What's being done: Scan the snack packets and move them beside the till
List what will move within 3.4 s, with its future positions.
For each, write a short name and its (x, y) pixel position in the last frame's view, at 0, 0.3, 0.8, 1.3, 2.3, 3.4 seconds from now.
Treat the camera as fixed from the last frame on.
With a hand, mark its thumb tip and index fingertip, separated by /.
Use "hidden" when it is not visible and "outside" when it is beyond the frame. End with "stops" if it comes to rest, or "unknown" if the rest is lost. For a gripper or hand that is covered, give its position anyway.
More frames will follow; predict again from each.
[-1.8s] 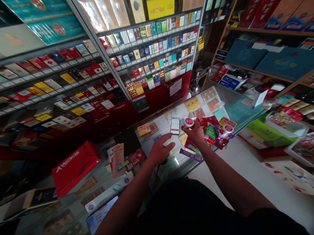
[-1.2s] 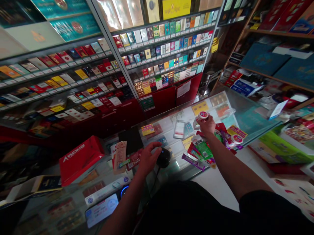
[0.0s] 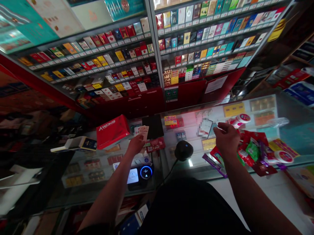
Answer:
green gum stick pack: (146, 145) (146, 145) (150, 143) (159, 145) (172, 143) (192, 135)
left hand: (145, 142)/(145, 139) (143, 148)/(143, 145) (147, 147)/(147, 145) (158, 147)/(156, 144) (167, 142)/(165, 139) (185, 136)/(185, 132)
right hand: (214, 128)/(218, 124) (194, 130)/(195, 127) (176, 142)/(174, 140) (167, 148)/(165, 145) (178, 151)/(177, 143) (200, 144)/(201, 136)

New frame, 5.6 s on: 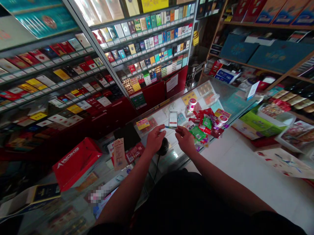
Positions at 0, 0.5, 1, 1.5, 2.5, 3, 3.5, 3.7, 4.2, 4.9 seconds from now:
green gum stick pack: (170, 128) (194, 132) (209, 123) (210, 123) hidden hidden hidden hidden hidden hidden
long beige snack packet: (119, 154) (119, 154) (119, 154) (119, 154) (119, 154) (118, 152) (117, 149) (121, 141) (144, 118) (159, 114)
left hand: (167, 131)/(167, 127) (190, 133)/(191, 128) (209, 124)/(208, 121) (209, 125)/(208, 122) (120, 151)/(117, 150) unknown
right hand: (176, 134)/(177, 127) (198, 132)/(199, 127) (211, 124)/(212, 120) (210, 124)/(211, 121) (189, 129)/(189, 126) (189, 135)/(189, 132) (185, 136)/(185, 134) (178, 135)/(176, 134) (156, 125)/(154, 118) (165, 120)/(164, 117)

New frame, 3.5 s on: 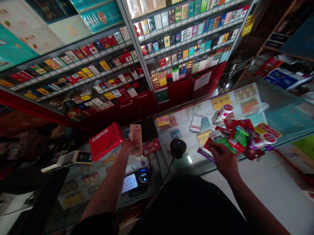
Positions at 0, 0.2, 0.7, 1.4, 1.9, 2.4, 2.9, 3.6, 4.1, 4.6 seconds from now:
long beige snack packet: (136, 139) (141, 132) (167, 117) (183, 115) (187, 119) (186, 122) (190, 121) (217, 126) (228, 132) (237, 136)
left hand: (138, 140)/(137, 140) (142, 133)/(142, 133) (166, 123)/(166, 121) (179, 121)/(176, 117) (180, 124)/(179, 120) (181, 127)/(179, 122) (183, 126)/(182, 121) (186, 127)/(185, 124) (181, 133)/(178, 131) (177, 143)/(175, 140)
right hand: (210, 148)/(210, 144) (202, 144)/(200, 142) (178, 128)/(178, 120) (189, 123)/(189, 120) (191, 127)/(191, 125) (190, 129)/(190, 128) (194, 128)/(194, 126) (221, 134)/(221, 131) unknown

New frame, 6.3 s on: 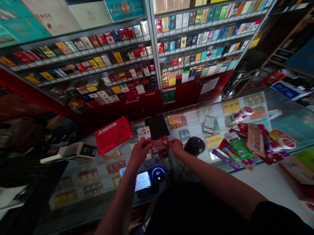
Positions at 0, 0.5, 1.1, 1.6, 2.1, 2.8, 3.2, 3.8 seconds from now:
dark red snack packet: (160, 144) (160, 137) (178, 132) (195, 124) (202, 120) (199, 125) (198, 126) (206, 123)
left hand: (152, 144)/(152, 143) (158, 139)/(158, 134) (175, 132)/(170, 129) (190, 125)/(186, 120) (194, 121)/(193, 116) (191, 125)/(191, 120) (191, 125)/(191, 121) (198, 123)/(197, 118)
right hand: (169, 144)/(168, 144) (170, 133)/(167, 133) (183, 134)/(183, 129) (201, 125)/(201, 122) (208, 124)/(208, 121) (204, 129)/(205, 126) (204, 130)/(204, 127) (213, 126)/(213, 124)

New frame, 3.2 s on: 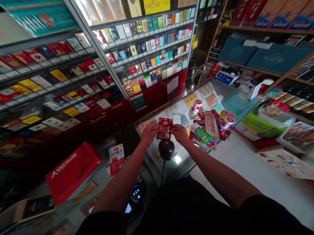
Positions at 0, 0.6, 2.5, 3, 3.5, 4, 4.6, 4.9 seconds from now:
dark red snack packet: (165, 129) (169, 124) (214, 125) (211, 124) stops
left hand: (159, 131)/(158, 126) (162, 127)/(161, 123) (139, 155)/(136, 153) unknown
right hand: (171, 131)/(171, 128) (176, 126)/(175, 123) (220, 126)/(221, 126) (193, 124)/(193, 123) (132, 159)/(132, 155) (125, 162)/(125, 156) (122, 162)/(123, 162) (122, 158)/(123, 158)

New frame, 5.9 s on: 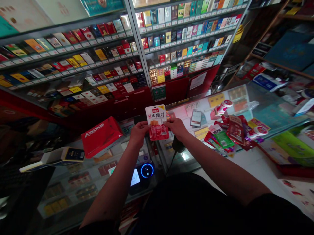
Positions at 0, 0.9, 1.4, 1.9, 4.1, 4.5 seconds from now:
white and red snack packet: (158, 123) (180, 114) (186, 113) (186, 117) (236, 129) hidden
left hand: (152, 125)/(148, 123) (174, 116)/(169, 113) (178, 114)/(174, 112) (179, 118)/(176, 114) (173, 137)/(171, 137) (174, 141)/(171, 139)
right hand: (163, 123)/(164, 124) (186, 117)/(186, 117) (191, 117)/(192, 116) (192, 121)/(192, 120) (244, 134)/(247, 134) unknown

